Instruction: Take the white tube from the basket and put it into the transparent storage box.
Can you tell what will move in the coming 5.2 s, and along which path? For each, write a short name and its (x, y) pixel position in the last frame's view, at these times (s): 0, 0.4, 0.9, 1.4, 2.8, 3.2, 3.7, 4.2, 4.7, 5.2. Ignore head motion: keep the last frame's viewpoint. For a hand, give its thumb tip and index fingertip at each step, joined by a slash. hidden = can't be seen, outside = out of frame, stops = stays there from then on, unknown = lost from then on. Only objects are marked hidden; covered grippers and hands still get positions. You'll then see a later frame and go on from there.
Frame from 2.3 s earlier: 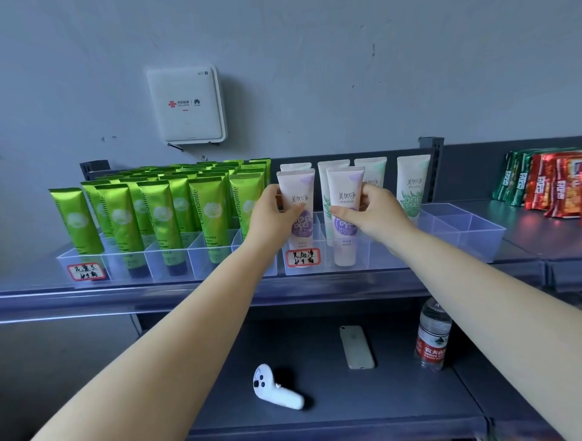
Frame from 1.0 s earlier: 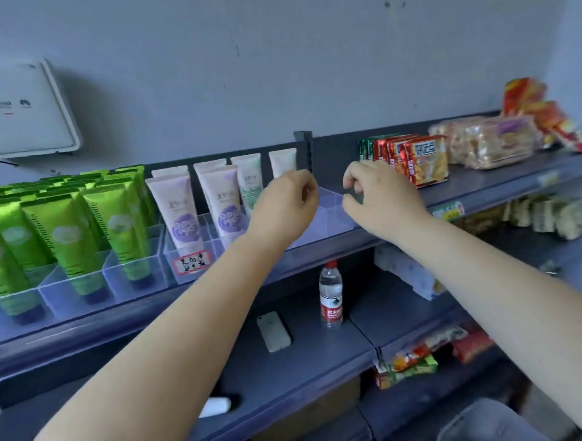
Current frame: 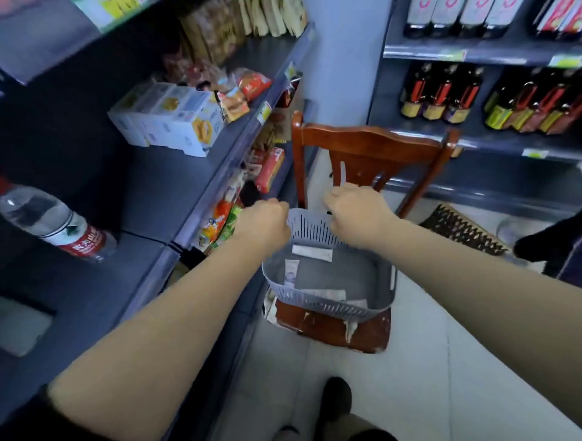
white tube with purple label: (323, 295) (323, 295) (326, 289) (327, 294) (318, 281) (309, 254) (278, 105) outside hidden hidden
white tube with purple label: (355, 304) (355, 304) (340, 297) (343, 301) (330, 280) (335, 251) (319, 89) outside hidden outside
left hand: (284, 221)/(282, 215) (301, 256)/(301, 253) (321, 286)/(321, 280) (325, 296)/(325, 287) (324, 281)/(320, 278) (315, 254)/(310, 246) (290, 106)/(283, 87) unknown
right hand: (329, 211)/(328, 202) (352, 255)/(351, 250) (346, 297)/(353, 302) (349, 295)/(357, 298) (328, 275)/(334, 274) (331, 245)/(335, 245) (315, 84)/(324, 75) unknown

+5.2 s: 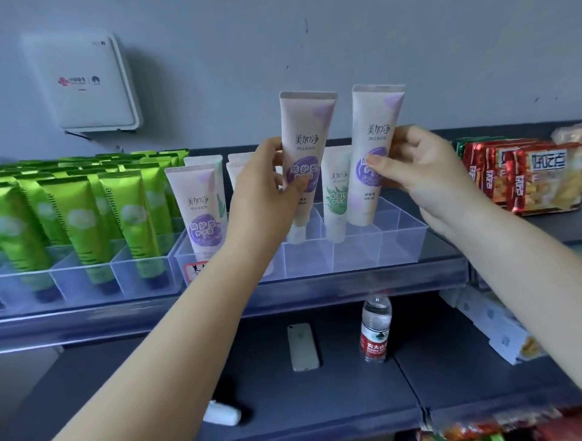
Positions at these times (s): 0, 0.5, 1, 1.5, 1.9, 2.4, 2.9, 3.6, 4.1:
white tube with purple label: (304, 162) (302, 187) (295, 209) (292, 211) (293, 216) (293, 217) (298, 219) stops
white tube with purple label: (372, 156) (355, 188) (351, 204) (350, 205) (351, 207) (351, 207) (351, 200) stops
left hand: (305, 169)/(297, 150) (322, 194)/(316, 180) (316, 218)/(305, 203) (311, 219)/(302, 204) (306, 220)/(298, 194) (313, 183)/(289, 144) (402, 210)/(404, 199) outside/(577, 435) outside
right hand: (363, 158)/(372, 139) (347, 190)/(355, 174) (341, 207)/(349, 191) (341, 210)/(348, 194) (343, 211)/(350, 191) (355, 192)/(368, 169) (439, 203)/(442, 190) outside outside

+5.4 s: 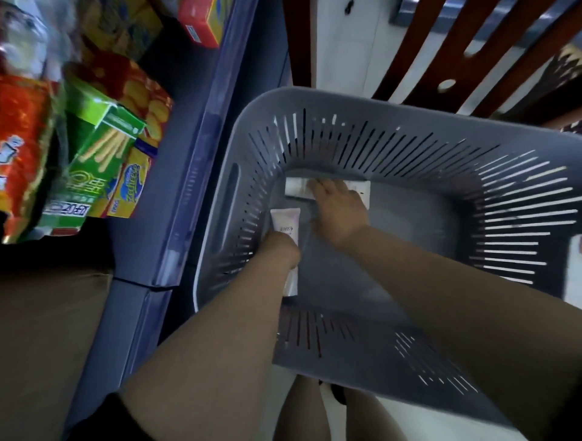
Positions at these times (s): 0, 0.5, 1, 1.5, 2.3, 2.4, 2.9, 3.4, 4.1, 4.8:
white tube with purple label: (287, 249) (301, 234) (310, 214) (304, 209) hidden hidden hidden hidden hidden hidden
white tube with green label: (327, 191) (359, 215) (386, 189) (522, 164) hidden hidden hidden hidden hidden hidden
left hand: (288, 249)/(278, 242) (312, 239)/(301, 228) (326, 211)/(319, 203) (353, 208)/(310, 167) unknown
right hand: (318, 215)/(312, 176) (360, 231)/(367, 201) (378, 184)/(393, 172) (518, 208)/(537, 164) unknown

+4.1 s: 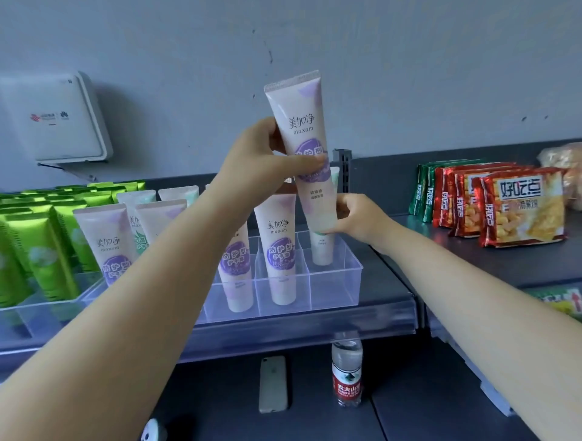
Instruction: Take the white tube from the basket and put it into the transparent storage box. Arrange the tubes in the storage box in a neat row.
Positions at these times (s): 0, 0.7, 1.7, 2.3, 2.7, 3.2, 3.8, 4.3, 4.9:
white tube with purple label: (306, 153) (328, 176) (330, 244) (330, 243) (330, 243) (330, 243) hidden hidden hidden
white tube with green label: (323, 238) (316, 185) (316, 185) (316, 185) (316, 185) (316, 185) hidden hidden hidden
left hand: (327, 158)/(310, 140) (348, 181)/(325, 161) (316, 188)/(326, 173) (292, 163)/(293, 153) (168, 162)/(169, 152) outside outside outside outside
right hand: (315, 229)/(313, 211) (348, 156)/(351, 148) (321, 217)/(320, 196) (337, 186)/(341, 171) (283, 152)/(293, 135) (104, 184)/(95, 172) outside outside outside

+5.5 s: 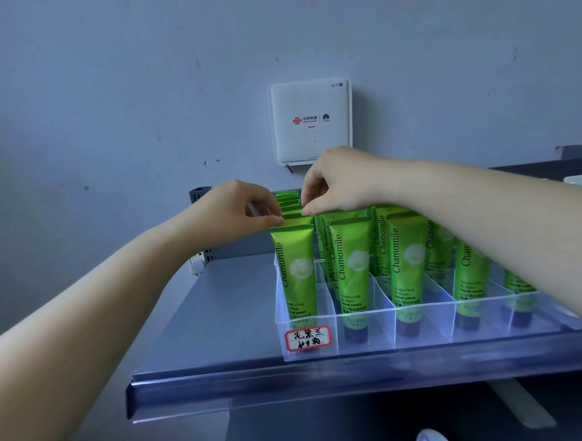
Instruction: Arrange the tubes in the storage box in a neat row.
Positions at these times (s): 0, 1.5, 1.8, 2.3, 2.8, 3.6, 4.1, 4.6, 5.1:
green chamomile hand cream tube: (296, 223) (287, 224) stops
left hand: (285, 219)/(283, 218) (281, 241)/(286, 238) (275, 254)/(283, 241) (278, 244)/(281, 244) (279, 243)/(287, 244) (279, 250)/(291, 243) (280, 249)/(294, 241) (282, 249)/(296, 242) (281, 259)/(295, 246)
right hand: (297, 210)/(300, 206) (293, 220)/(297, 219) (294, 222)/(299, 220) (288, 220)/(305, 215) (290, 221)/(297, 219) stops

